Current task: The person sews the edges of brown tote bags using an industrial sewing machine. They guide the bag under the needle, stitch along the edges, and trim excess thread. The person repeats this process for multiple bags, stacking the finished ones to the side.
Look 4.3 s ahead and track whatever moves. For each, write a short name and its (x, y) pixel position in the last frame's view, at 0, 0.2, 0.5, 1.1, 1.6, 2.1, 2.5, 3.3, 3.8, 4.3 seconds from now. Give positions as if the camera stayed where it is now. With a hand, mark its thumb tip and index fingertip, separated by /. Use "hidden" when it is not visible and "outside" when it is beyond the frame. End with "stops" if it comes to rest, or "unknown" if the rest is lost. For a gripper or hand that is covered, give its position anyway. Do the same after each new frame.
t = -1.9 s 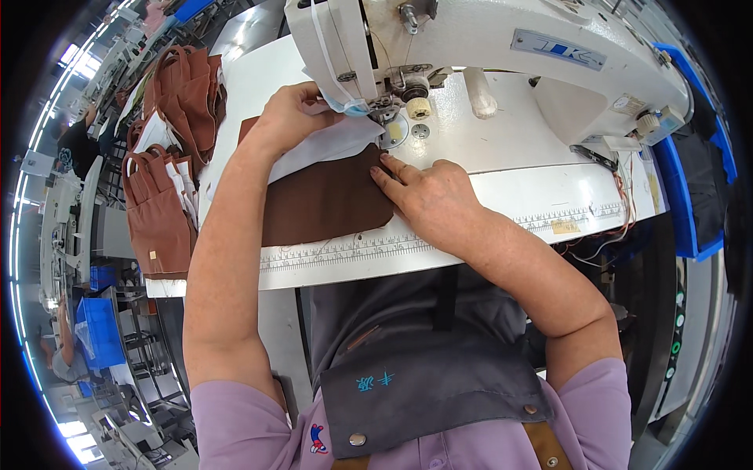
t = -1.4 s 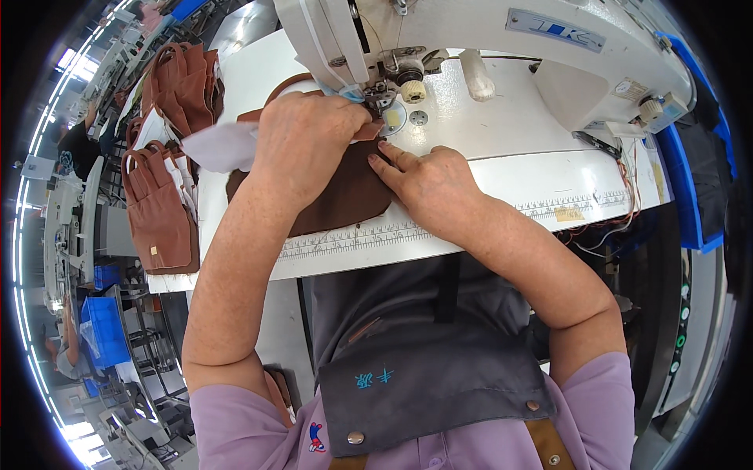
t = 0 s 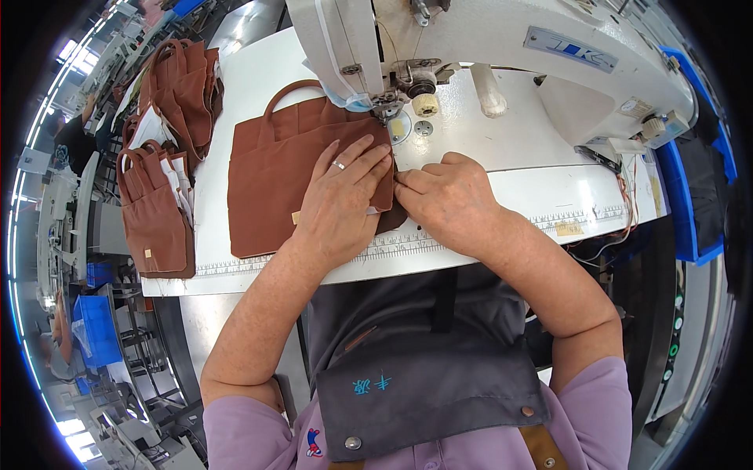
brown tote bag with white lining: (311, 176) (312, 176) (312, 178) (307, 165) (308, 153) (307, 149) (306, 147) (308, 148) stops
left hand: (368, 195)/(386, 159) (372, 199)/(388, 160) (382, 200)/(390, 160) (375, 189)/(387, 149) (380, 174)/(387, 137) (381, 169)/(386, 132) (355, 155)/(370, 134) (367, 186)/(357, 168) (367, 186)/(377, 174) (367, 200)/(382, 179)
right hand: (414, 203)/(415, 200) (416, 203)/(417, 200) (422, 205)/(423, 201) (415, 195)/(414, 192) (413, 179)/(414, 175) (409, 172)/(409, 169) (415, 174)/(406, 165) (401, 210)/(392, 181) (392, 225)/(388, 192) (397, 240)/(391, 206)

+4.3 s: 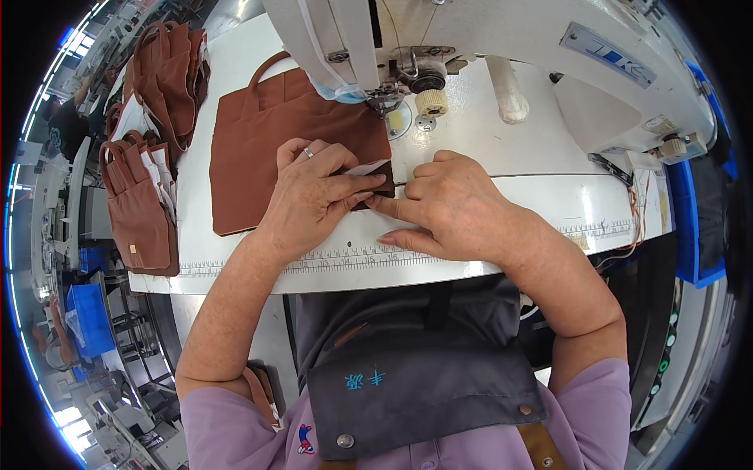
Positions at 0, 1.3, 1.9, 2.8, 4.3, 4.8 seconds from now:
left hand: (358, 198)/(376, 176) (366, 204)/(376, 194) (367, 197)/(369, 187) (367, 191)/(365, 186) (358, 192)/(360, 195) (347, 198)/(378, 182)
right hand: (389, 244)/(385, 206) (410, 203)/(405, 183) (403, 188)/(399, 179) (401, 180)/(401, 173) (402, 182)/(397, 174) (404, 195)/(397, 188)

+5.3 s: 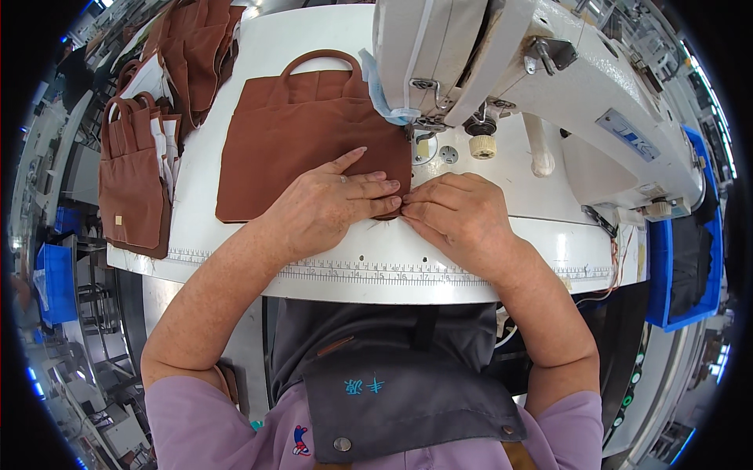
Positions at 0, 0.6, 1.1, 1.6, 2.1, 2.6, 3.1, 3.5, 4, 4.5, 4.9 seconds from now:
brown tote bag with white lining: (312, 146) (321, 116) (321, 108) (320, 100) (319, 100) (301, 186) (299, 190) (313, 212) (311, 206) (314, 207) (317, 204)
left hand: (360, 205)/(393, 201) (368, 159)/(398, 153) (364, 144)/(401, 147) (365, 141)/(399, 139) (362, 141)/(397, 136) (381, 191)/(394, 150) (389, 197)/(399, 151) (412, 202)/(400, 146) (411, 195)/(399, 143) (414, 189)/(397, 144) (409, 184)/(394, 161)
right hand: (412, 218)/(414, 213) (418, 182)/(418, 168) (418, 179)/(417, 157) (421, 179)/(421, 154) (421, 179)/(421, 154) (421, 178)/(418, 155) (422, 177)/(423, 153) (434, 171)/(427, 146) (438, 169)/(429, 143) (436, 169)/(439, 146) (435, 184)/(437, 169)

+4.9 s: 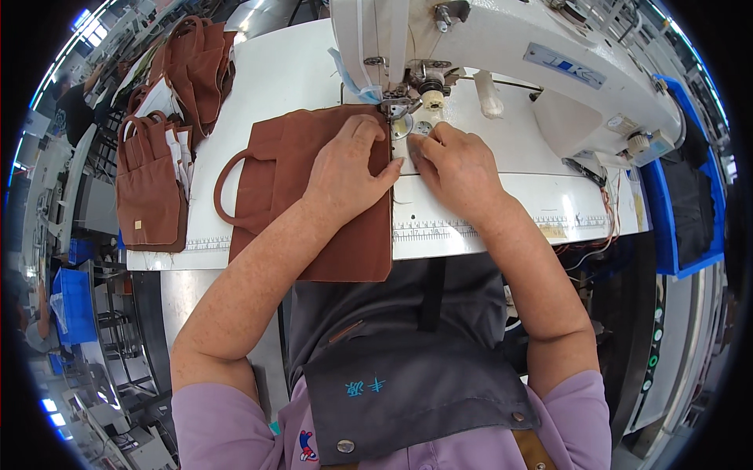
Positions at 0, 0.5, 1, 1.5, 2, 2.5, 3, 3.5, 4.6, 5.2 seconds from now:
left hand: (394, 161)/(378, 143) (382, 149)/(362, 148) (368, 140)/(361, 142) (372, 144)/(365, 143) (380, 188)/(387, 165) (379, 269)/(384, 226) (357, 267)/(358, 258) (369, 283)/(382, 269) (314, 239)/(334, 210) (379, 243)/(393, 199)
right hand: (417, 158)/(417, 145) (404, 165)/(397, 143) (397, 170)/(390, 143) (385, 218)/(378, 185) (398, 283)/(388, 253) (392, 298)/(394, 281) (374, 277)/(380, 297) (380, 281)/(383, 297) (392, 276)/(390, 269) (408, 278)/(402, 269)

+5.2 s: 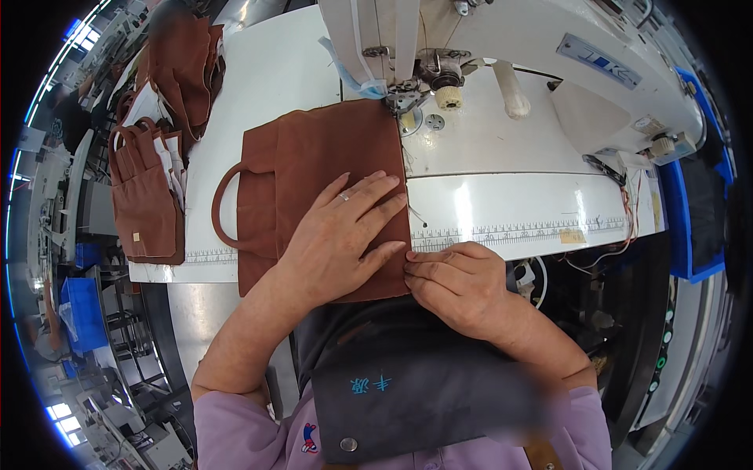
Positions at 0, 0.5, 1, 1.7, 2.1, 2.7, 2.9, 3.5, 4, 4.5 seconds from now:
brown tote bag with white lining: (322, 197) (326, 177) (320, 136) (318, 104) (316, 98) (312, 90) (304, 113) (296, 118) (296, 127) (304, 192)
left hand: (389, 250)/(403, 203) (402, 217)/(410, 170) (388, 158)/(389, 122) (381, 154)/(387, 135) (378, 156)/(391, 139) (374, 133)/(388, 115) (373, 143)/(390, 123) (367, 138)/(388, 118) (372, 138)/(386, 116) (387, 169)/(387, 139)
right hand: (420, 287)/(414, 279) (424, 258)/(423, 249) (414, 201)/(424, 198) (409, 161)/(409, 154) (415, 154)/(409, 141) (414, 143)/(410, 129) stops

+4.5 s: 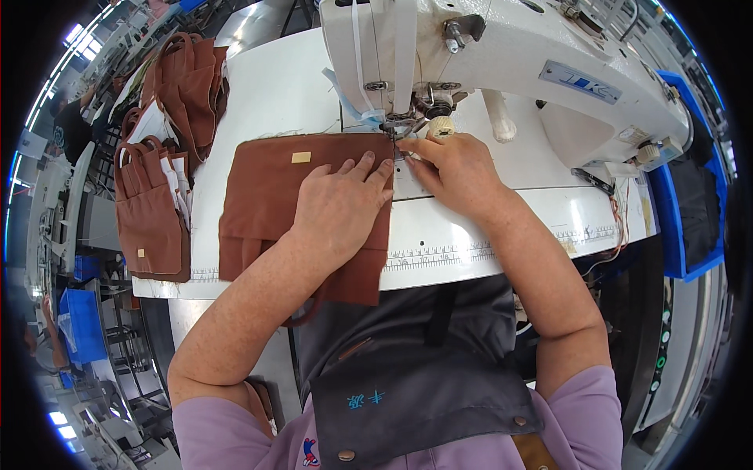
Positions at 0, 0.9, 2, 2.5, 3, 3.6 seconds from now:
brown tote bag with white lining: (306, 214) (316, 201) (314, 156) (314, 155) (309, 138) (297, 162)
left hand: (385, 191)/(384, 162) (389, 191)/(385, 158) (376, 175)/(378, 148) (370, 200)/(376, 155) (370, 169)/(372, 134) (358, 207)/(358, 161)
right hand: (412, 161)/(406, 149) (414, 165)/(404, 152) (416, 178)/(403, 170) (414, 184)/(402, 178) (411, 170)/(400, 157) (416, 158)/(411, 150)

